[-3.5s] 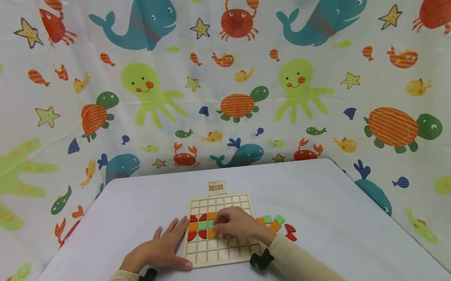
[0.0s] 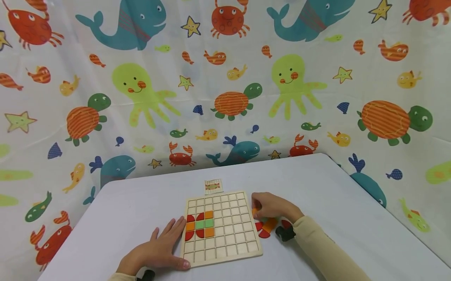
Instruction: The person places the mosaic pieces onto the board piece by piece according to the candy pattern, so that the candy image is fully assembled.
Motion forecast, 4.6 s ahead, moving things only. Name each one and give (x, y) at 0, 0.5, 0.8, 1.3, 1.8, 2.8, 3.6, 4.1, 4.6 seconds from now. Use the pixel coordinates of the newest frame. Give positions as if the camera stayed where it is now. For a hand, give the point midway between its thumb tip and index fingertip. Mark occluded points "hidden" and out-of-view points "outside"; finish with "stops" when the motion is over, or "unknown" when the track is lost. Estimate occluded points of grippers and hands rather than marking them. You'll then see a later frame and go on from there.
orange square tile: (254, 212) (251, 203) (242, 200) (231, 204) (223, 199) (218, 207) (218, 213) stops
right hand: (250, 215) (242, 201) (237, 199) (226, 202) (219, 199) (214, 206) (214, 211) stops

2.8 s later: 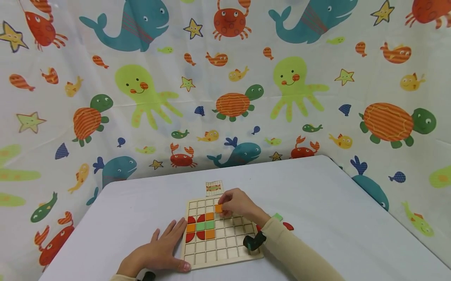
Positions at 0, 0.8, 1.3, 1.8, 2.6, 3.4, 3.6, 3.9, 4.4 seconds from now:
right hand: (215, 208) (215, 213) (214, 213) (215, 214) (216, 215) (217, 211) (218, 210) (224, 209) (246, 207)

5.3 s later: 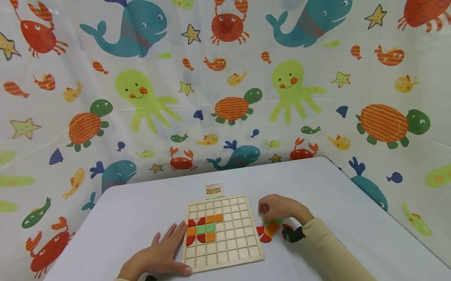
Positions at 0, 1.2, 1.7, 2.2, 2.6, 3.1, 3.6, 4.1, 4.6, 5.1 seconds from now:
green square tile: (266, 221) (262, 216) (257, 207) (256, 204) (246, 210) (239, 211) (233, 212) (220, 209) (215, 217) (217, 218)
right hand: (259, 220) (257, 220) (252, 214) (246, 210) (240, 211) (234, 212) (227, 212) (216, 208) (211, 217) (213, 218)

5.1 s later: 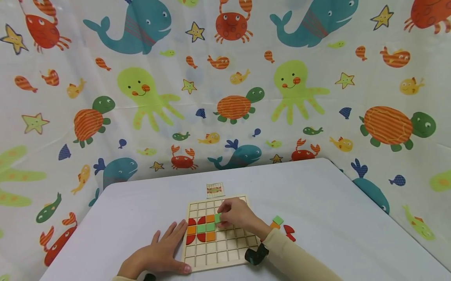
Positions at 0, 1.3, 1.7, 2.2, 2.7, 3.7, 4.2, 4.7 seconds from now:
right hand: (214, 218) (216, 225) (216, 225) (216, 227) (215, 228) (218, 226) (229, 216) (239, 210)

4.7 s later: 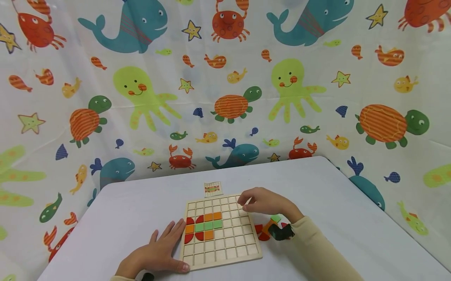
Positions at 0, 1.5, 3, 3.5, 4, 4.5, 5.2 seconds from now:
orange square tile: (271, 224) (271, 224) (274, 219) (273, 202) (273, 191) (270, 195) (262, 201)
right hand: (237, 208) (268, 230) (269, 222) (267, 204) (268, 193) (266, 195) (257, 202)

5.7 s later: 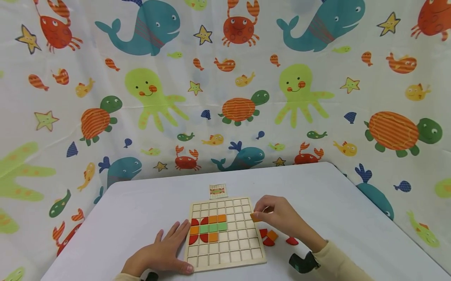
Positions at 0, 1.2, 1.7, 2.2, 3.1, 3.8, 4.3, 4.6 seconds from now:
orange square tile: (255, 216) (225, 210) (225, 210) (224, 212) (224, 224) (225, 232) stops
right hand: (248, 216) (221, 208) (221, 208) (220, 210) (220, 222) (220, 231) (220, 233) (219, 234)

